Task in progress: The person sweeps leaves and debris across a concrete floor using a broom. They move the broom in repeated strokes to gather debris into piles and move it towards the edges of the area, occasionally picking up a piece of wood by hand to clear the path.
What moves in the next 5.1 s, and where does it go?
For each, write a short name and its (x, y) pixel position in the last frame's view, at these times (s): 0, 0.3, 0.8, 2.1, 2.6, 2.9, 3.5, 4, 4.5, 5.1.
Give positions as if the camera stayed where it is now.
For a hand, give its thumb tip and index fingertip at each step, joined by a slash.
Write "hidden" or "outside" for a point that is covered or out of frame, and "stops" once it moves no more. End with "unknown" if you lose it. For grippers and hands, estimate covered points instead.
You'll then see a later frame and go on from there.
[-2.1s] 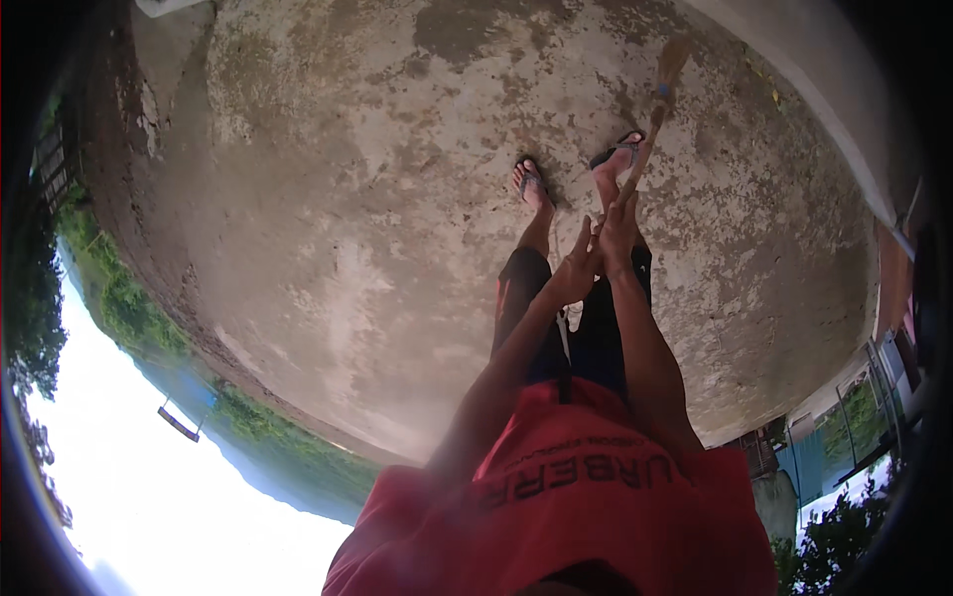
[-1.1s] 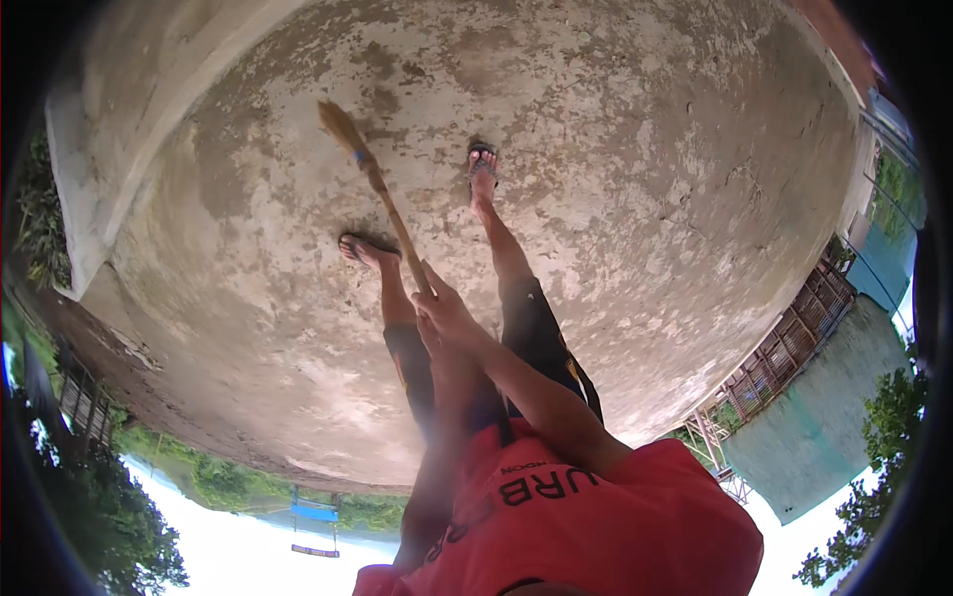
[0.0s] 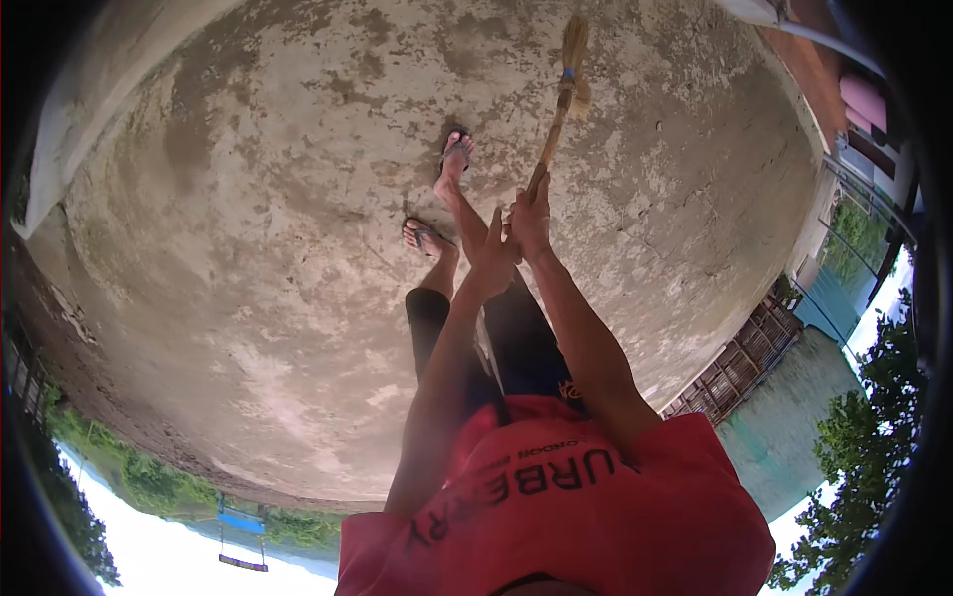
straw broom with wooden handle: (561, 112) (404, 179) (652, 156) (677, 99) outside outside outside outside outside outside
left hand: (518, 248)/(513, 225) (467, 340)/(449, 316) (613, 263)/(618, 236) (669, 157)/(656, 146) (603, 116)/(565, 93) (618, 63)/(605, 23) (560, 1)/outside (651, 24)/outside outside (628, 39)/(588, 6)
right hand: (513, 196)/(536, 178) (436, 298)/(443, 263) (624, 207)/(632, 196) (657, 130)/(657, 128) (531, 84)/(522, 73) (571, 31)/(569, 29) outside (591, 6)/(587, 8) outside outside

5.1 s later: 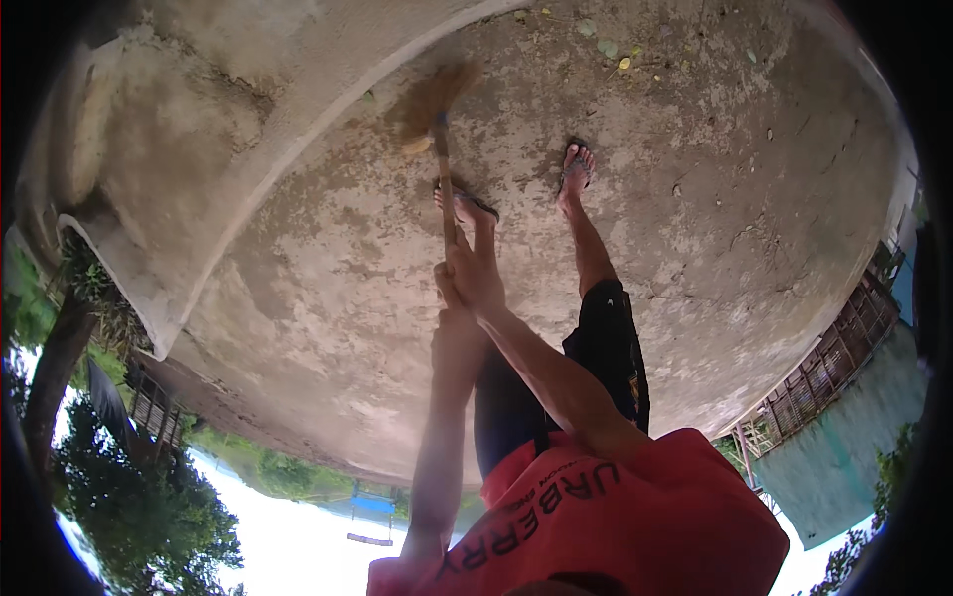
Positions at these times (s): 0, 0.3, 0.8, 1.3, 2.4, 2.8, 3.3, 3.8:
straw broom with wooden handle: (442, 155) (352, 227) (363, 220) (424, 182) (655, 105) (651, 119) (580, 140) (780, 218)
left hand: (475, 318)/(434, 290) (446, 327)/(409, 310) (457, 338)/(420, 319) (482, 350)/(448, 318) (629, 284)/(604, 248) (648, 227)/(630, 190) (636, 305)/(617, 276) (677, 292)/(663, 290)
right hand: (456, 244)/(455, 225) (394, 280)/(394, 255) (405, 284)/(406, 260) (437, 283)/(449, 253) (612, 211)/(623, 184) (633, 179)/(632, 169) (573, 254)/(581, 226) (729, 246)/(734, 245)

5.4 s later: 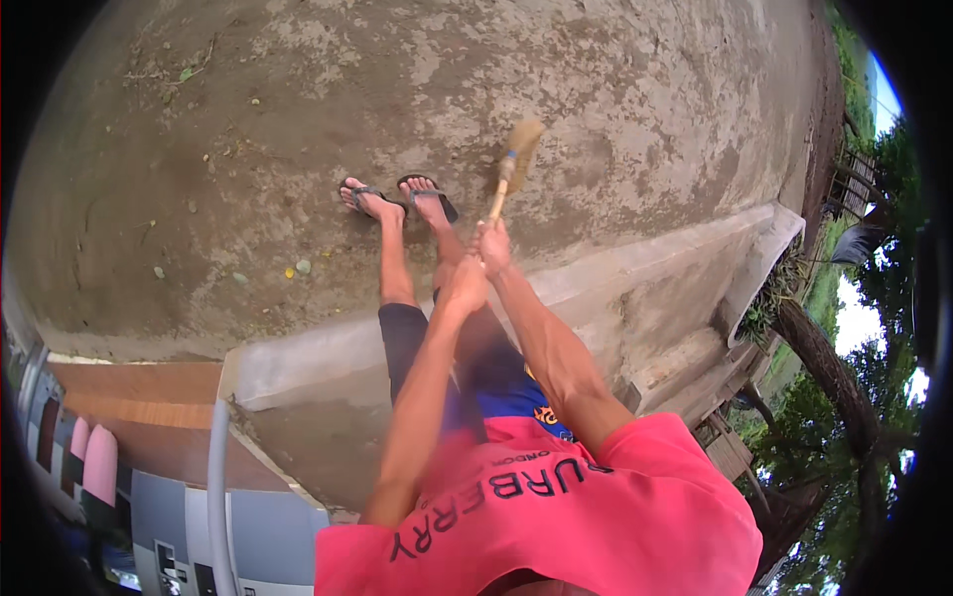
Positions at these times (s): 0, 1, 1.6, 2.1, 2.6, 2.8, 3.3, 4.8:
straw broom with wooden handle: (503, 183) (308, 77) outside outside outside outside outside hidden
left hand: (494, 262)/(488, 260) (323, 191)/(338, 199) (428, 45)/(440, 57) (403, 40)/(420, 47) (307, 35)/(320, 44) outside outside unknown
right hand: (488, 221)/(495, 221) (314, 155)/(333, 126) (430, 21)/(458, 12) (407, 10)/outside (285, 23)/(296, 9) outside outside unknown

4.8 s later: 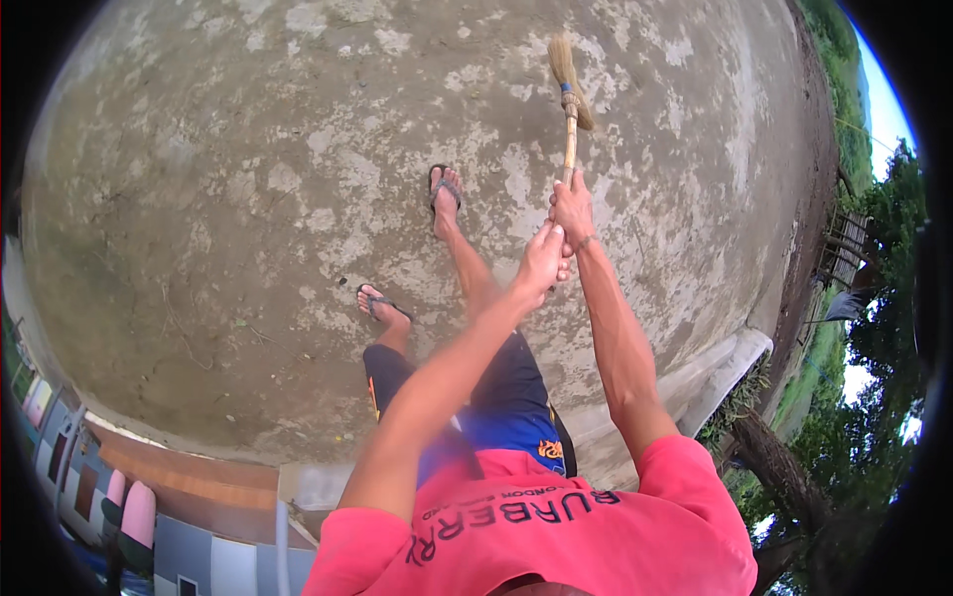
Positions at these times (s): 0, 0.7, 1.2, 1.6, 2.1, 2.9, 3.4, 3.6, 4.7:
straw broom with wooden handle: (570, 127) (395, 75) (215, 298) (218, 117) (161, 289) (134, 252) outside (147, 37) (75, 198)
left hand: (549, 231)/(555, 223) (461, 213)/(462, 201) (284, 340)/(291, 328) (262, 187)/(274, 180) (202, 287)/(220, 286) (153, 247)/(173, 243) (167, 12)/(187, 7) (154, 90)/(165, 92) (82, 154)/(93, 158)
right hand: (546, 185)/(556, 173) (434, 169)/(442, 140) (264, 327)/(263, 299) (260, 153)/(264, 150) (207, 291)/(210, 274) (156, 244)/(160, 229) (172, 2)/outside (145, 89)/(150, 85) (85, 171)/(89, 165)

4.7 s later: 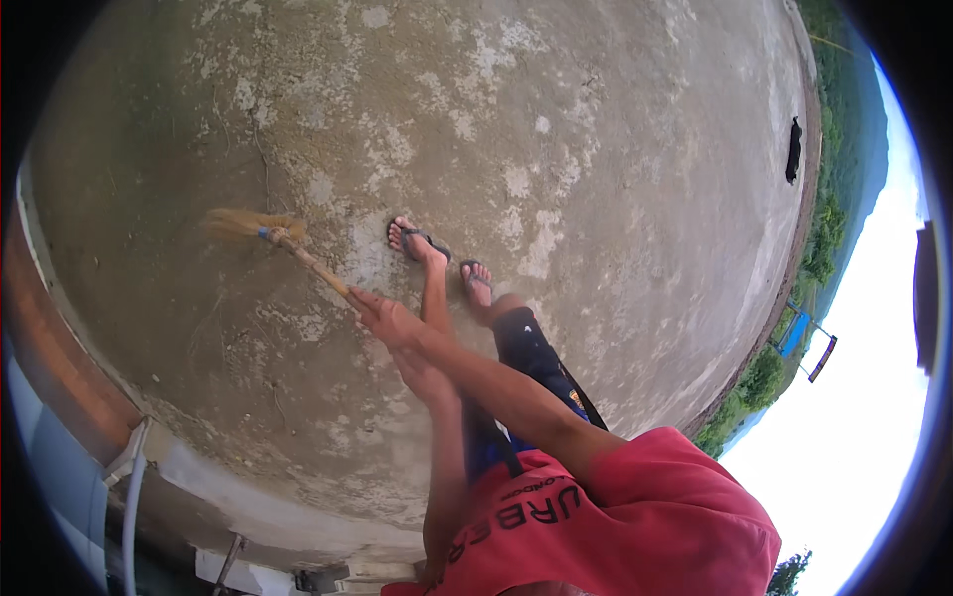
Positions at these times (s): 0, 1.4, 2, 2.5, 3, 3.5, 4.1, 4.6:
straw broom with wooden handle: (301, 255) (494, 83) outside outside outside outside hidden outside
left hand: (414, 342)/(400, 331) (568, 180)/(558, 188) (536, 39)/(541, 50) outside/(442, 6) outside outside outside (232, 178)/(243, 182)
right hand: (370, 306)/(365, 275) (514, 160)/(508, 137) (525, 15)/(531, 15) outside outside outside outside outside

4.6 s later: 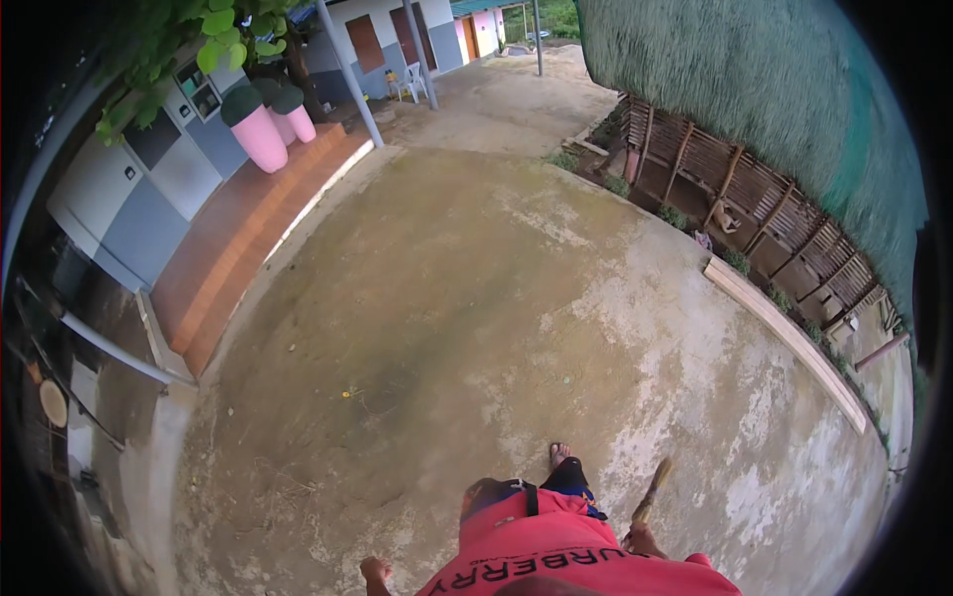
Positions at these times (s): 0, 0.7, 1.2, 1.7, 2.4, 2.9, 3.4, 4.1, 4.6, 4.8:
straw broom with wooden handle: (646, 502) (660, 400) (594, 375) (553, 338) (531, 359) (486, 348) (485, 356) (495, 266) (429, 275) (485, 262)
left hand: (372, 543)/(374, 541) (479, 447)/(473, 443) (524, 411)/(518, 405) (509, 424)/(484, 411) (535, 432)/(506, 426) (525, 415)/(498, 418) (502, 392)/(481, 399) (494, 318)/(476, 342) (506, 304)/(484, 323) (496, 308)/(475, 321)
right hand: (634, 526)/(631, 529) (669, 436)/(669, 440) (599, 398)/(607, 394) (575, 373)/(579, 376) (576, 386)/(578, 384) (498, 360)/(499, 368) (501, 350)/(503, 352) (513, 252)/(510, 252) (468, 261)/(460, 259) (506, 260)/(500, 259)

